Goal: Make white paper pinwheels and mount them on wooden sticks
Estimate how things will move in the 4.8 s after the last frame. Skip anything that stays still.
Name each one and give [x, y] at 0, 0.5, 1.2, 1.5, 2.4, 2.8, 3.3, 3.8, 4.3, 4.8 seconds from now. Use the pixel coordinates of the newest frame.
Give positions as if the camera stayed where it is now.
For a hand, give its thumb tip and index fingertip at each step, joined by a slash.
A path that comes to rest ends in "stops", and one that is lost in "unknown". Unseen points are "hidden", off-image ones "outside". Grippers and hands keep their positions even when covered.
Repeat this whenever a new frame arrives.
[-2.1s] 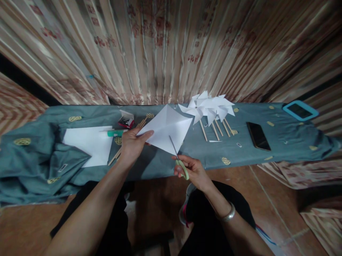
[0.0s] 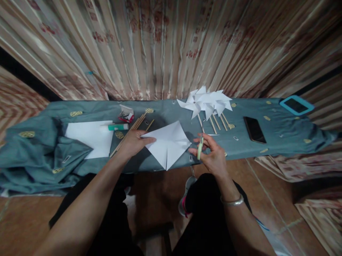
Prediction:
white paper square with diagonal slits: [168, 144] [176, 137] [163, 128] [146, 114] [153, 119] [153, 119] [155, 120] [156, 119] [160, 123] [161, 124]
scissors with light green handles: [201, 141] [195, 140] [184, 140] [170, 162] [166, 159] [166, 159] [166, 158] [166, 157] [169, 155] [169, 154]
left hand: [157, 140]/[154, 138] [159, 134]/[152, 123] [165, 137]/[160, 133] [151, 122]/[145, 119] [158, 127]/[153, 124] [158, 128]/[153, 124] [159, 129]/[154, 125] [158, 128]/[153, 125] [160, 133]/[156, 128] [160, 134]/[157, 130]
right hand: [190, 149]/[197, 135] [188, 144]/[192, 136] [174, 147]/[178, 140] [160, 172]/[162, 164] [157, 169]/[159, 164] [157, 169]/[159, 164] [157, 168]/[159, 163] [158, 166]/[160, 163] [160, 164]/[161, 160] [160, 163]/[161, 159]

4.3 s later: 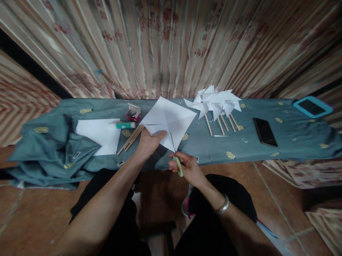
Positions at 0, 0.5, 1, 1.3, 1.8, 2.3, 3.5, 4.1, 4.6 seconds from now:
white paper square with diagonal slits: [168, 122] [169, 124] [170, 125] [170, 125] [170, 125] [159, 120] [185, 130] [184, 122] [163, 119]
scissors with light green handles: [176, 155] [176, 154] [177, 154] [177, 154] [177, 154] [184, 162] [211, 135] [209, 132] [187, 143]
left hand: [167, 132]/[163, 127] [167, 134]/[165, 129] [168, 135]/[166, 132] [168, 135]/[166, 131] [168, 136]/[166, 132] [158, 129]/[151, 119] [162, 132]/[168, 131] [168, 133]/[170, 134] [166, 131]/[161, 127]
right hand: [167, 163]/[168, 160] [167, 162]/[168, 158] [168, 162]/[168, 158] [168, 162]/[168, 158] [168, 161]/[168, 159] [182, 173]/[178, 171] [198, 139]/[201, 136] [195, 133]/[200, 133] [180, 146]/[178, 145]

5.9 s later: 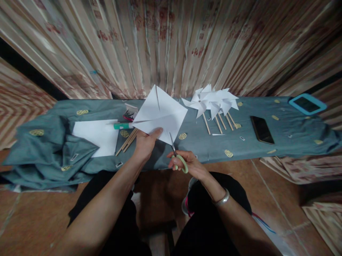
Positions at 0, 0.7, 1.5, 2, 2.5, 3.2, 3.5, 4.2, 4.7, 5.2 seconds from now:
white paper square with diagonal slits: [160, 116] [159, 115] [164, 120] [166, 121] [167, 123] [167, 123] [161, 119] [175, 143] [181, 129] [163, 127]
scissors with light green handles: [175, 154] [176, 153] [177, 152] [177, 151] [177, 151] [177, 150] [176, 155] [204, 135] [204, 132] [192, 136]
left hand: [164, 129]/[159, 120] [163, 128]/[158, 122] [167, 132]/[163, 129] [168, 134]/[164, 130] [169, 136]/[165, 133] [169, 136]/[165, 133] [164, 131]/[159, 127] [172, 153]/[169, 144] [174, 145]/[175, 140] [167, 137]/[161, 128]
right hand: [171, 159]/[167, 160] [169, 162]/[169, 160] [169, 163]/[170, 158] [169, 162]/[170, 158] [169, 160]/[169, 158] [169, 161]/[171, 158] [170, 166]/[170, 160] [194, 144]/[197, 134] [191, 136]/[194, 132] [183, 139]/[183, 137]

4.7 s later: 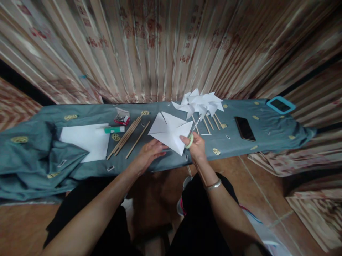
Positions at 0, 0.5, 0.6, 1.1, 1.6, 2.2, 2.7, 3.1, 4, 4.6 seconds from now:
white paper square with diagonal slits: [171, 131] [155, 130] [150, 125] [148, 121] [151, 123] [151, 124] [152, 124] [154, 126] [158, 130] [157, 130]
scissors with light green handles: [192, 133] [182, 137] [180, 140] [170, 156] stops
left hand: [164, 146]/[166, 141] [158, 139]/[152, 131] [153, 135]/[146, 126] [151, 131]/[143, 121] [154, 134]/[145, 124] [153, 134]/[146, 123] [154, 134]/[147, 124] [156, 136]/[149, 126] [159, 140]/[152, 129] [159, 141]/[152, 131]
right hand: [180, 137]/[184, 133] [173, 140]/[173, 138] [174, 143]/[170, 143] [166, 162]/[165, 165] [166, 160]/[164, 164] [164, 163]/[164, 163] stops

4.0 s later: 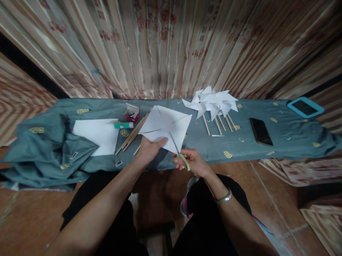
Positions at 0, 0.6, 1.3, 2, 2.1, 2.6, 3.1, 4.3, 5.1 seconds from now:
white paper square with diagonal slits: [166, 128] [165, 128] [165, 129] [161, 131] [164, 134] [163, 136] stops
scissors with light green handles: [178, 153] [179, 153] [179, 152] [193, 159] [199, 151] [195, 138] stops
green and white glue stick: [123, 125] [123, 125] [123, 125] [123, 125] [123, 125] [123, 125] [121, 126] [170, 147] [181, 139]
white glue stick cap: [110, 126] [110, 126] [110, 126] [110, 126] [110, 126] [110, 126] [108, 127] [156, 154] [138, 139]
left hand: [168, 138]/[161, 126] [168, 139]/[161, 128] [168, 140]/[162, 131] [166, 138]/[160, 131] [169, 140]/[163, 134] [160, 156]/[154, 146] [119, 133]/[118, 121] [162, 158]/[161, 152] [141, 143]/[142, 136]
right hand: [172, 163]/[172, 160] [172, 163]/[172, 160] [171, 163]/[174, 160] [188, 168]/[190, 161] [196, 159]/[198, 152] [197, 141]/[201, 137] [195, 143]/[196, 139] [171, 149]/[170, 144] [182, 135]/[179, 140]

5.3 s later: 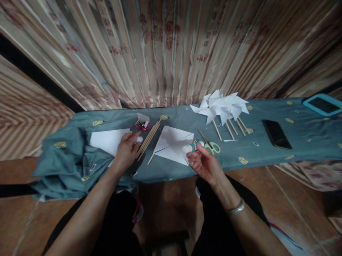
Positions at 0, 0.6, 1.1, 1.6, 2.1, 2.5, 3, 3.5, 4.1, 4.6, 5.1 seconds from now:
green and white glue stick: [194, 146] [200, 143] [187, 135] [183, 134] [179, 135] [180, 137] [182, 137] [182, 136] [180, 134] [179, 136] [198, 133]
left hand: [139, 142]/[142, 133] [175, 163]/[179, 152] [182, 168]/[181, 152] [182, 169]/[180, 153] [183, 169]/[180, 153] [182, 169]/[180, 153] [182, 169]/[180, 153] [182, 169]/[182, 152] [182, 168]/[182, 153] [182, 168]/[182, 154] [180, 165]/[179, 146]
right hand: [195, 143]/[194, 148] [201, 140]/[199, 144] [180, 139]/[183, 138] [177, 139]/[180, 138] [174, 141]/[177, 139] [175, 143]/[177, 141] [177, 143]/[180, 141] [178, 141]/[180, 139] [175, 140]/[177, 137] [174, 142]/[176, 140] [195, 134]/[197, 132]

